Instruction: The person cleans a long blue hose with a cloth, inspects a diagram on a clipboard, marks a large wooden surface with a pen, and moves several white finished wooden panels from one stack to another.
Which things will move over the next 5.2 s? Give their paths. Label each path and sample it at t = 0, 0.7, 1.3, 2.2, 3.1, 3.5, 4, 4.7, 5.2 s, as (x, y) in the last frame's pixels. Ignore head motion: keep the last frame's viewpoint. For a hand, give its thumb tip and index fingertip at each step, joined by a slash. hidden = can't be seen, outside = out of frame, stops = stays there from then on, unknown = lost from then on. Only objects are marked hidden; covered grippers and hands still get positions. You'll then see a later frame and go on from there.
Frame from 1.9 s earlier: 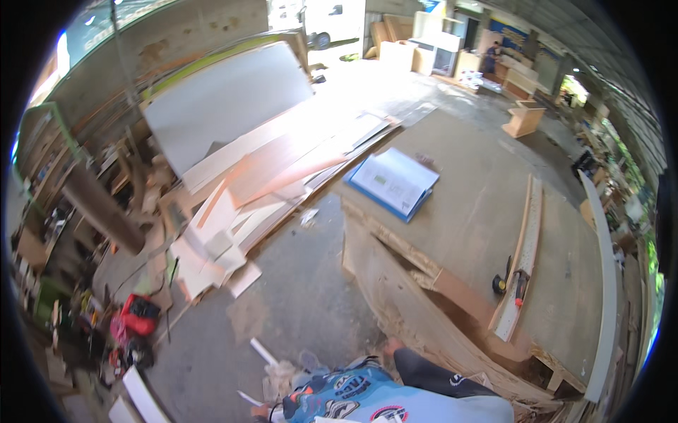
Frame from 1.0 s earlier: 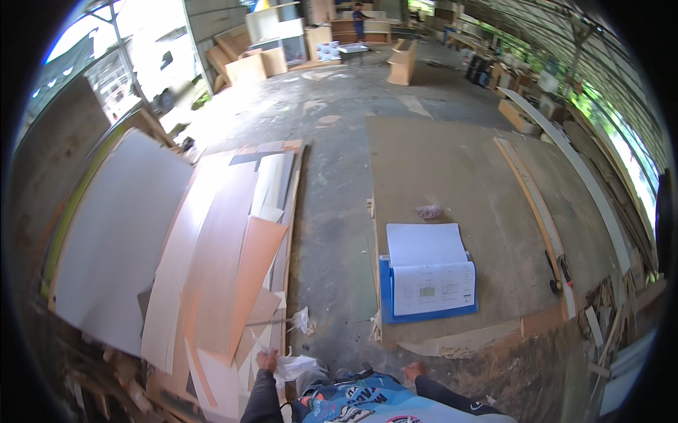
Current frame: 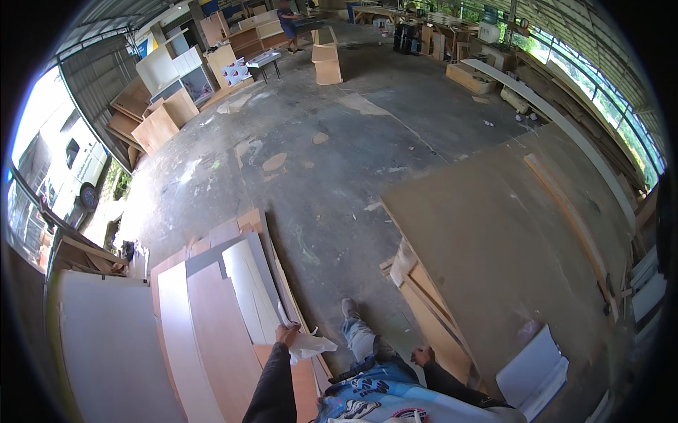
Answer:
crumpled white plastic film: (305, 343) (320, 159) (333, 72) (369, 34) (370, 42) (366, 39) (371, 30) (363, 26) (362, 21)
long blue coiled hose: hidden hidden hidden (396, 19) (396, 19) (396, 19) (396, 19) (396, 19) (366, 20)
left hand: (298, 329)/(294, 331) (266, 265)/(262, 267) (340, 60)/(333, 53) (378, 26)/(374, 25) (368, 38)/(367, 40) (363, 35)/(363, 36) (367, 26)/(367, 27) (358, 23)/(359, 24) (361, 18)/(361, 20)
right hand: (412, 349)/(412, 353) (350, 191)/(354, 196) (376, 218)/(379, 222) (414, 116)/(411, 118) (416, 53)/(416, 56) (410, 56)/(410, 57) (403, 43)/(403, 45) (375, 18)/(375, 19) (369, 19)/(368, 21)

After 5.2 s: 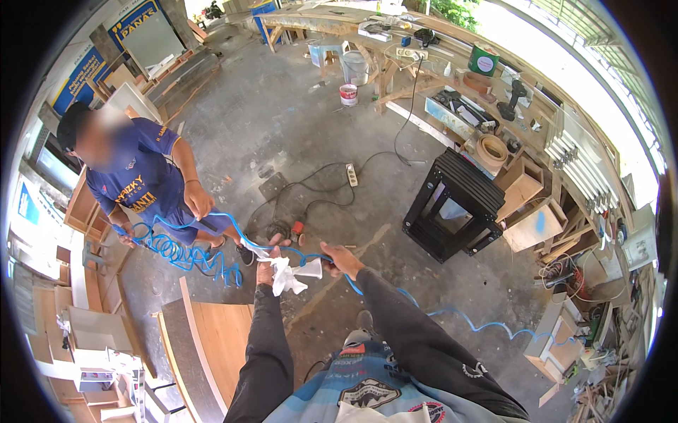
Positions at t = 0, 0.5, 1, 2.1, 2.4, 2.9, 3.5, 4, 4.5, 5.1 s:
crumpled white plastic film: (288, 274) (286, 277) (265, 268) (273, 294) (278, 288) (251, 272) (215, 238) (244, 246) (233, 260) (229, 245)
long blue coiled hose: (307, 256) (290, 256) (292, 273) (310, 286) (318, 284) (313, 271) (299, 268) (309, 270) (353, 287) (358, 314)
left hand: (277, 249)/(280, 238) (287, 244)/(289, 242) (254, 233)/(257, 231) (251, 267)/(257, 270) (253, 264)/(259, 266) (212, 257)/(219, 245) (193, 222)/(190, 213) (214, 228)/(209, 225) (220, 245)/(212, 241) (212, 241)/(202, 232)
right hand: (324, 248)/(322, 262) (297, 239)/(297, 240) (314, 288)/(309, 281) (341, 296)/(340, 292) (346, 302)/(344, 302) (356, 291)/(359, 286) (339, 300)/(342, 295) (346, 299)/(349, 294) (379, 313)/(381, 313) (396, 332)/(398, 324)

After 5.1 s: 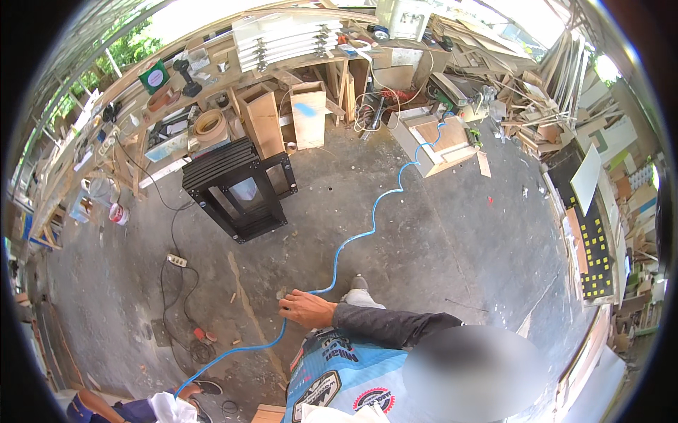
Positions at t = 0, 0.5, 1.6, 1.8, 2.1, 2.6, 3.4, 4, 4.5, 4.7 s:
crumpled white plastic film: (173, 408) (252, 344) (433, 159) (428, 161) (447, 157) (452, 146) (476, 180) (494, 199) (534, 250) (539, 237)
long blue coiled hose: (282, 330) (294, 266) (426, 141) (414, 154) (421, 160) (428, 166) (426, 228) stops
left hand: (165, 419)/(156, 422) (211, 362)/(203, 353) (434, 145)/(423, 138) (428, 147)/(422, 145) (441, 146)/(439, 146) (440, 134)/(436, 136) (464, 167)/(459, 169) (483, 195)/(477, 198) (532, 262)/(532, 263) (538, 244)/(538, 246)
right hand: (293, 317)/(285, 312) (366, 285)/(361, 273) (476, 210)/(473, 214) (467, 173)/(465, 179) (453, 141)/(452, 136) (455, 139)/(454, 140) (473, 151)/(470, 152) (479, 164)/(479, 167) (484, 186)/(483, 187) (488, 188)/(488, 189)

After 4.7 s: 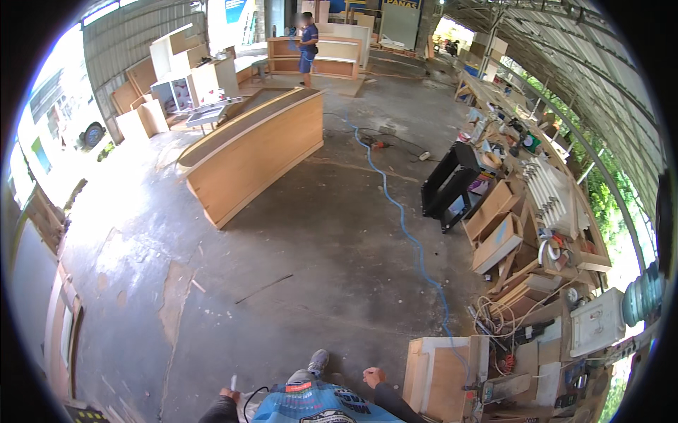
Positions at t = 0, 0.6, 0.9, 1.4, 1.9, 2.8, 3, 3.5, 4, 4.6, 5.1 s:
crumpled white plastic film: (243, 404) (254, 408) (242, 408) (215, 421) (161, 378) (106, 362) (97, 366) (85, 363) (70, 366) (64, 385) hidden
left hand: (238, 391)/(235, 392) (243, 389)/(241, 388) (228, 395)/(227, 395) (195, 413)/(199, 415) (143, 374)/(150, 374) (97, 367)/(100, 362) (89, 369)/(91, 365) (80, 369)/(81, 365) (69, 377)/(70, 377) unknown
right hand: (366, 372)/(365, 374) (359, 390)/(361, 390) (345, 377)/(345, 376) (269, 367)/(273, 367) (251, 359)/(256, 358) (149, 333)/(153, 333) (141, 341)/(145, 340) (125, 346)/(129, 345) (70, 346)/(68, 342) unknown

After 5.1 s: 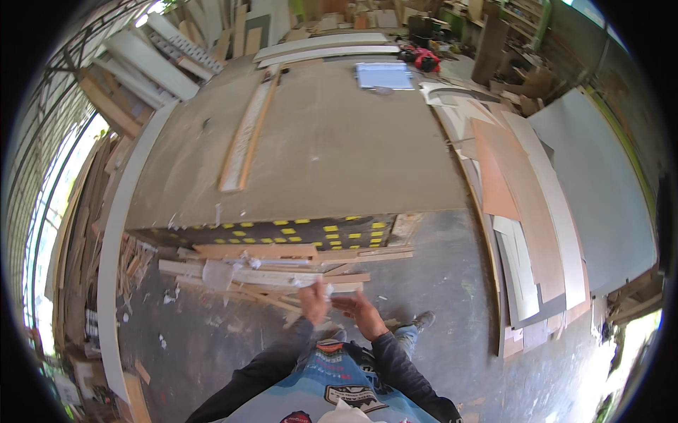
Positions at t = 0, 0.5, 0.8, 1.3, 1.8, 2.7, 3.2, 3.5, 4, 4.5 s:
left hand: (322, 281)/(324, 295) (297, 256)/(284, 262) (360, 185)/(360, 188) (454, 115)/(455, 118) (494, 40)/(495, 36) outside outside outside (306, 4)/(301, 5) (245, 32)/(243, 35)
right hand: (365, 290)/(341, 296) (508, 292)/(500, 292) (511, 264)/(506, 265) (521, 249)/(520, 253) (501, 184)/(501, 187) (441, 88)/(441, 91) (421, 87)/(422, 88) (367, 60)/(368, 60) (331, 66)/(332, 66) (303, 76)/(303, 76)

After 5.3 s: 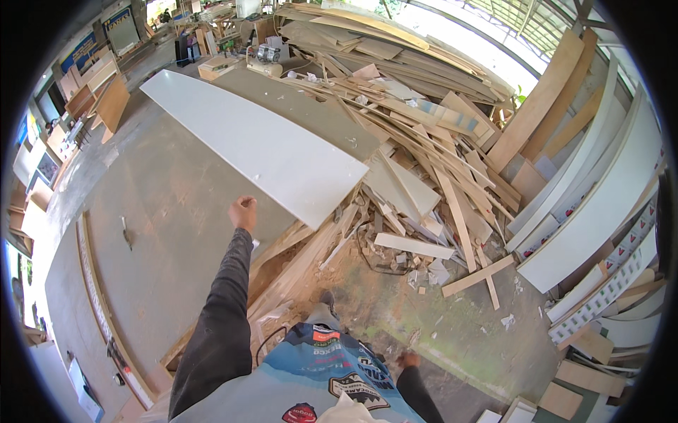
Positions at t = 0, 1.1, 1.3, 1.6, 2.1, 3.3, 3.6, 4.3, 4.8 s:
folded white sheet of film: hidden hidden hidden hidden hidden (327, 205) (327, 217) (331, 303) (342, 215)
left hand: (254, 201)/(251, 199) (292, 299)/(290, 297) (305, 318)/(302, 319) (300, 321)/(295, 323) (272, 228)/(268, 222) (337, 223)/(336, 213) (342, 239)/(338, 230) (313, 302)/(308, 318) (324, 193)/(320, 190)
right hand: (398, 358)/(399, 358) (326, 163)/(321, 155) (325, 167)/(320, 159) (325, 166)/(319, 159) (323, 162)/(321, 157) (348, 171)/(349, 173) (346, 170)/(345, 171) (349, 173)/(343, 168) (358, 180)/(358, 177)

